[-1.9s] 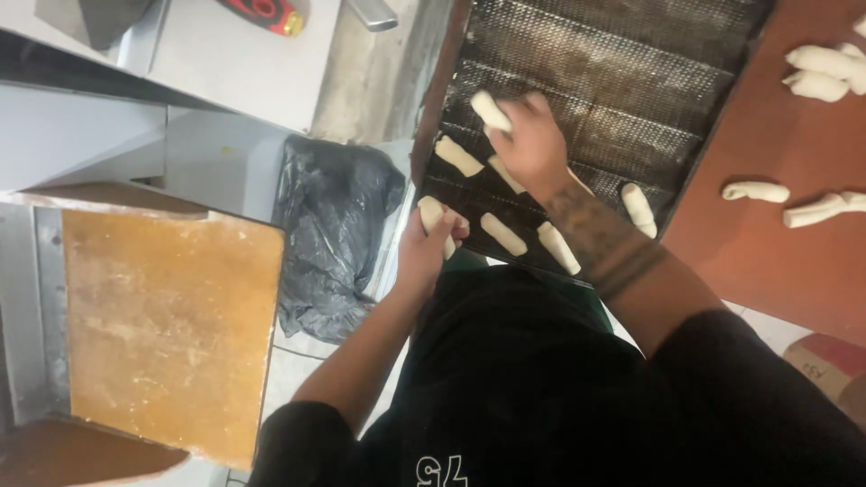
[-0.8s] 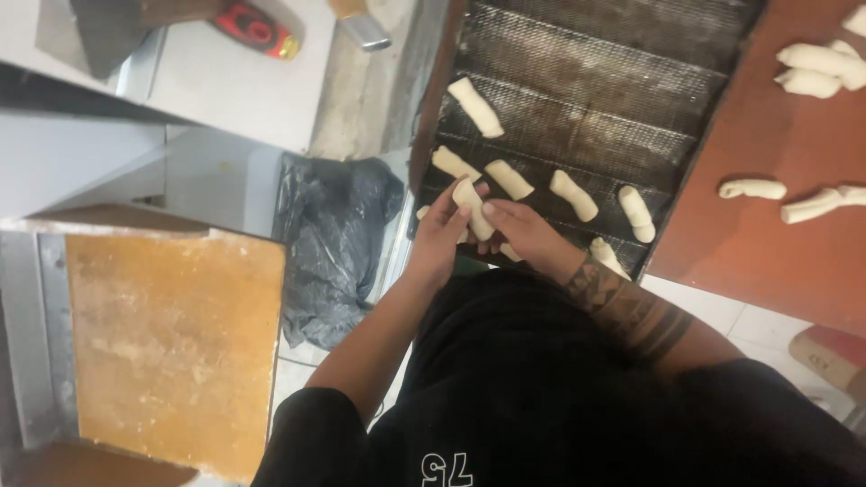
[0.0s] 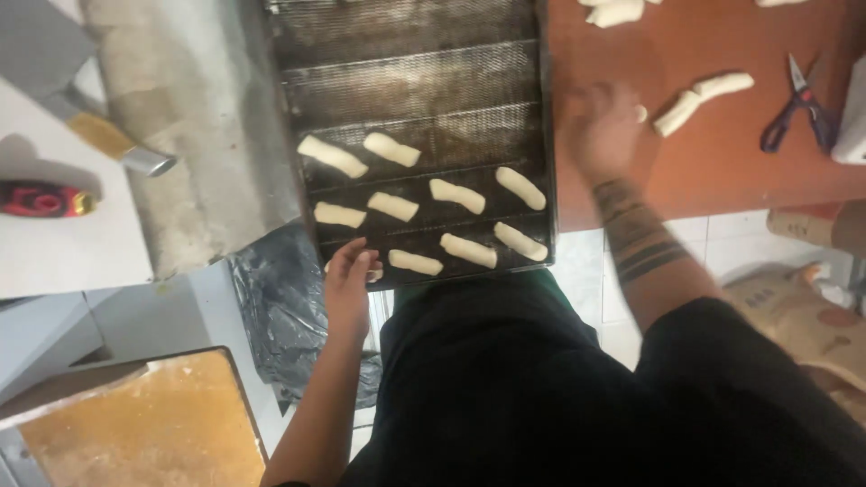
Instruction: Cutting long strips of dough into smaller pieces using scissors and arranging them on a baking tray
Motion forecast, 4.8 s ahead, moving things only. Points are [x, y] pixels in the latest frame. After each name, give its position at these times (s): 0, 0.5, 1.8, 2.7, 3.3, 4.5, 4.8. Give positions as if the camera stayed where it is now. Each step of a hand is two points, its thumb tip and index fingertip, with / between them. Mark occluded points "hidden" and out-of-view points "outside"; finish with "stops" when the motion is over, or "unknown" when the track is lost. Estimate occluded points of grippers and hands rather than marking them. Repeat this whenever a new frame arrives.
black mesh baking tray: [413, 108] [413, 108] [413, 108] [416, 91] [444, 82] stops
short dough piece: [637, 114] [577, 134] [463, 144] [473, 134] stops
short dough piece: [677, 112] [677, 112] [665, 119] [525, 124] stops
short dough piece: hidden hidden hidden hidden hidden [640, 90] [583, 213]
short dough piece: hidden hidden hidden hidden hidden [646, 42] [527, 173]
short dough piece: hidden hidden hidden hidden hidden [635, 78] [543, 206]
left hand: [364, 256]/[363, 242] [394, 249]/[391, 235] [456, 163]/[457, 141] [303, 170]/[299, 178] [358, 202]/[338, 197] [570, 179]/[551, 161] [551, 175]/[553, 159]
right hand: [565, 129]/[562, 94] [582, 154]/[596, 139] [671, 116]/[694, 127] [560, 136]/[565, 143] [632, 19]/outside [647, 91]/[628, 55] [576, 222]/[559, 177]

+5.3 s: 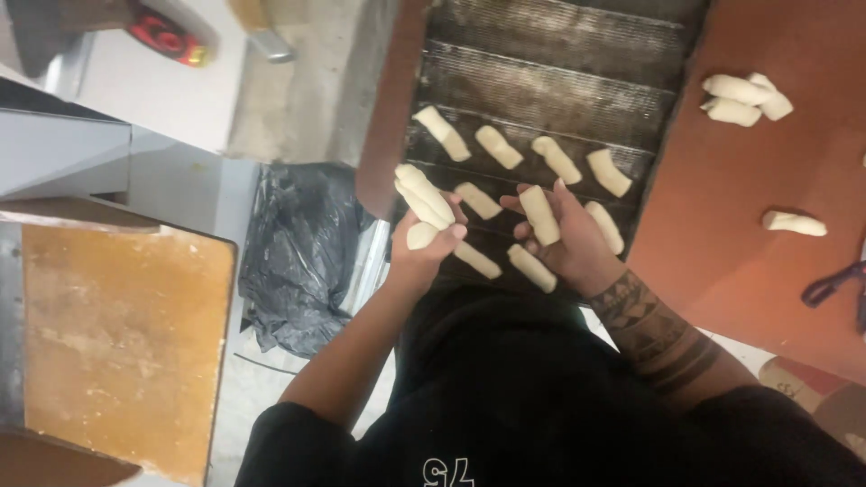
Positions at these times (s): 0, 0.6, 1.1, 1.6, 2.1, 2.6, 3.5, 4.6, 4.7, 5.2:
short dough piece: [539, 215] [436, 71] [447, 78] stops
short dough piece: [425, 195] [371, 204] [387, 175] [506, 105] [509, 94] stops
short dough piece: [421, 235] [364, 241] [380, 212] [401, 197] [444, 172] [551, 129] [583, 106] [575, 104] stops
short dough piece: [732, 112] [732, 112] [732, 112] [732, 112] [732, 112] [732, 112] [722, 113] [634, 121] [632, 114] [632, 114]
short dough piece: [771, 96] [771, 96] [771, 96] [771, 96] [771, 96] [771, 96] [771, 96] [771, 96] [755, 86] [629, 139]
short dough piece: [735, 89] [735, 89] [735, 89] [735, 89] [735, 89] [735, 89] [735, 89] [735, 89] [721, 98] [607, 111]
left hand: [463, 229]/[452, 201] [384, 230]/[393, 215] [402, 204]/[397, 172] [418, 186]/[421, 183] [444, 162]/[452, 151] [539, 127]/[552, 107] [573, 88]/[574, 76] [637, 124]/[652, 100] [638, 129]/[651, 116] [624, 129]/[604, 113]
right hand: [554, 185]/[520, 188] [433, 79]/[436, 55] [424, 94]/[430, 77] [481, 122]/[506, 107] [495, 142]/[489, 137] [574, 152]/[571, 134] [722, 132]/[755, 109] [732, 132]/[781, 73] [728, 122]/[754, 71] [627, 164]/[646, 108]

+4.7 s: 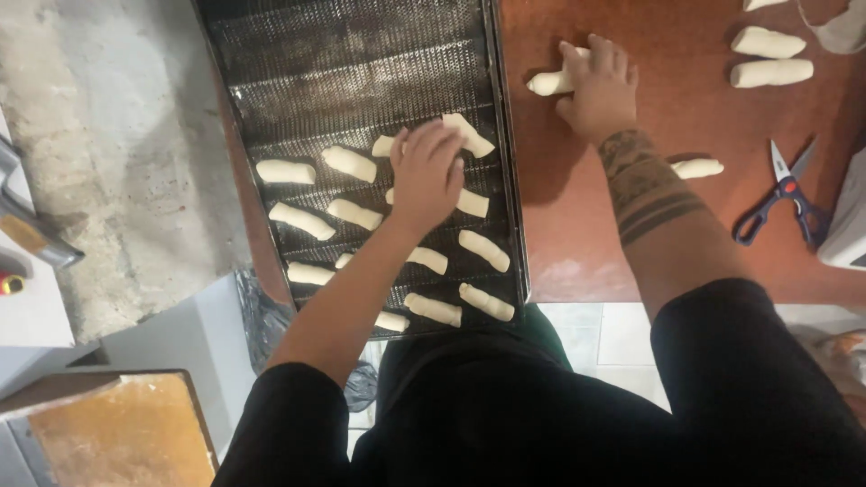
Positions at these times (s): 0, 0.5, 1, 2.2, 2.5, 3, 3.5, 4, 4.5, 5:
short dough piece: [579, 57] [445, 179] [354, 176] [263, 114] stops
short dough piece: [551, 82] [416, 160] [269, 274] [278, 188] [315, 96] [334, 101] stops
short dough piece: [697, 168] [697, 168] [697, 168] [697, 168] [697, 168] [697, 168] [668, 175] [619, 194] [549, 221] [447, 229]
short dough piece: [771, 73] [771, 73] [771, 73] [771, 73] [771, 73] [771, 73] [771, 73] [744, 70] [541, 212] [390, 258]
short dough piece: [769, 42] [769, 42] [769, 42] [769, 42] [769, 42] [769, 42] [769, 42] [753, 37] [556, 189] [382, 249]
left hand: [457, 162]/[466, 142] [429, 176]/[420, 159] [275, 275]/[265, 261] [253, 260]/[243, 227] [263, 277]/[265, 253] [304, 277]/[305, 255] [443, 282]/[442, 261] [496, 296]/[491, 270] [557, 252]/[501, 214] [417, 252]/[388, 240]
right hand: [569, 102]/[569, 45] [450, 204]/[445, 146] [349, 171]/[344, 163] [274, 182]/[287, 196] [318, 109]/[318, 94] [324, 104]/[329, 72] [669, 190]/[681, 161] [738, 95]/[777, 21] [564, 222]/[529, 206] [451, 210]/[436, 219]

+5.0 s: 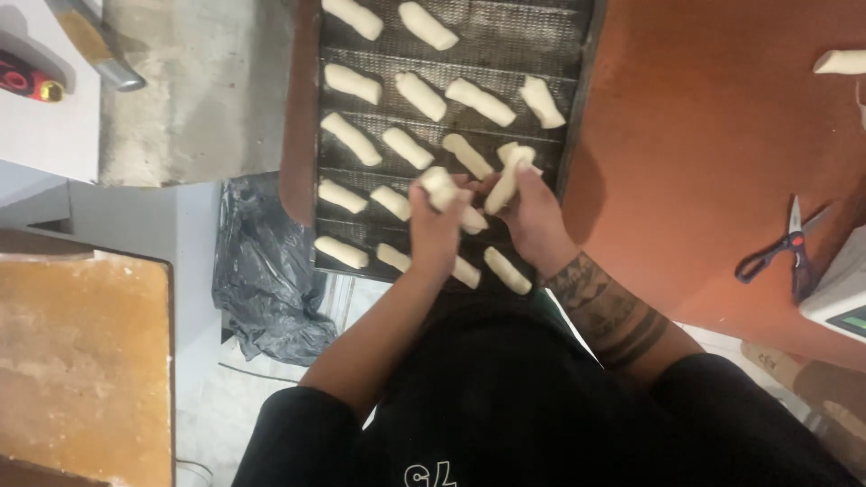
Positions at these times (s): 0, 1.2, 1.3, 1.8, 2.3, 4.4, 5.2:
short dough piece: [509, 180] [489, 33] stops
short dough piece: [444, 193] [404, 166] [425, 177] [536, 21] [555, 39] stops
short dough piece: [436, 183] [385, 153] [398, 161] [376, 169] [400, 156] outside outside
short dough piece: [840, 62] hidden hidden hidden hidden [830, 34] outside
left hand: [469, 196]/[440, 178] [382, 155]/[381, 135] [389, 157]/[390, 138] [370, 160]/[370, 151] [367, 137]/[387, 112] [344, 367]/[349, 352] [305, 374]/[299, 350]
right hand: [518, 163]/[497, 169] [399, 175]/[405, 163] [423, 175]/[424, 159] [537, 43]/outside [418, 113]/[382, 141] [820, 50]/[850, 39] outside

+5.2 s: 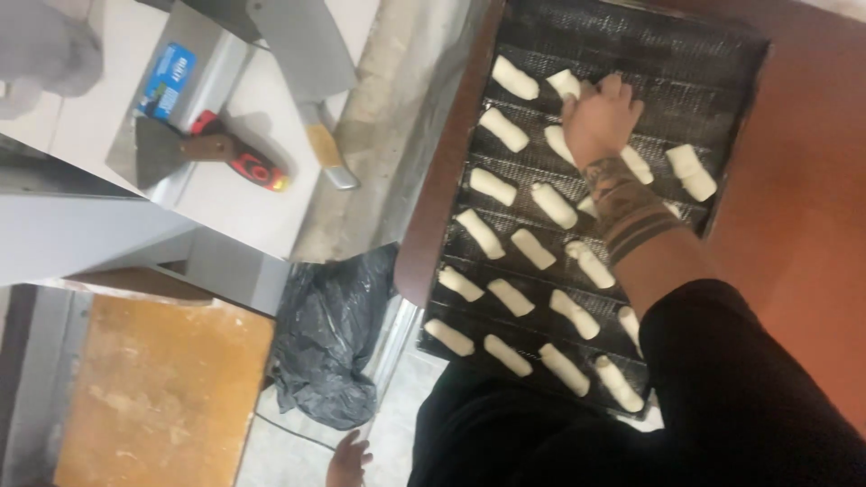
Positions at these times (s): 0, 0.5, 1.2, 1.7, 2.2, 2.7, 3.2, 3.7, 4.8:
short dough piece: [566, 85] [564, 107] stops
left hand: [366, 452]/[364, 423] [363, 388]/[369, 380] [462, 383]/[467, 361] unknown
right hand: [570, 92]/[587, 89] [615, 138]/[624, 111] outside outside outside outside outside outside outside

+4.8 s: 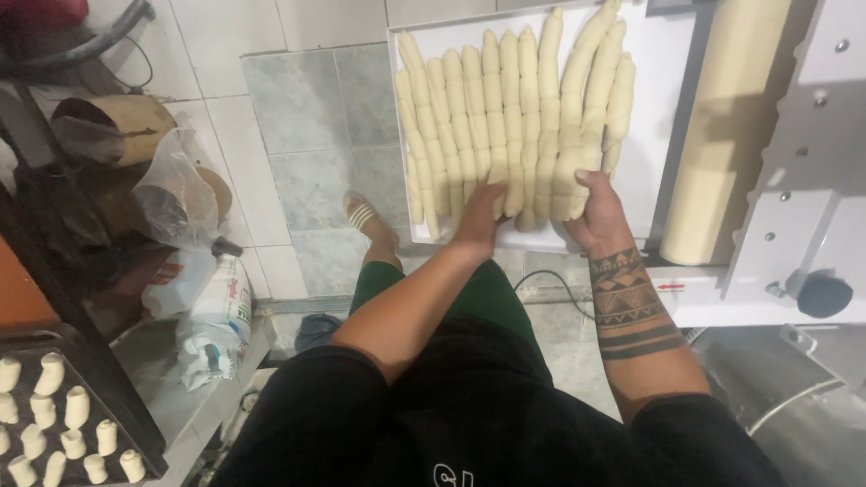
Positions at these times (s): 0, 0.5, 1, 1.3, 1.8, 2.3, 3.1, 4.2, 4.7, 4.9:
bunch of long dough strips: [558, 135] [488, 59] outside outside outside stops
left hand: [511, 179]/[499, 173] [380, 127]/[387, 62] outside outside outside outside outside outside outside outside
right hand: [577, 170]/[562, 141] [347, 164]/[403, 139] outside outside outside outside outside outside outside outside

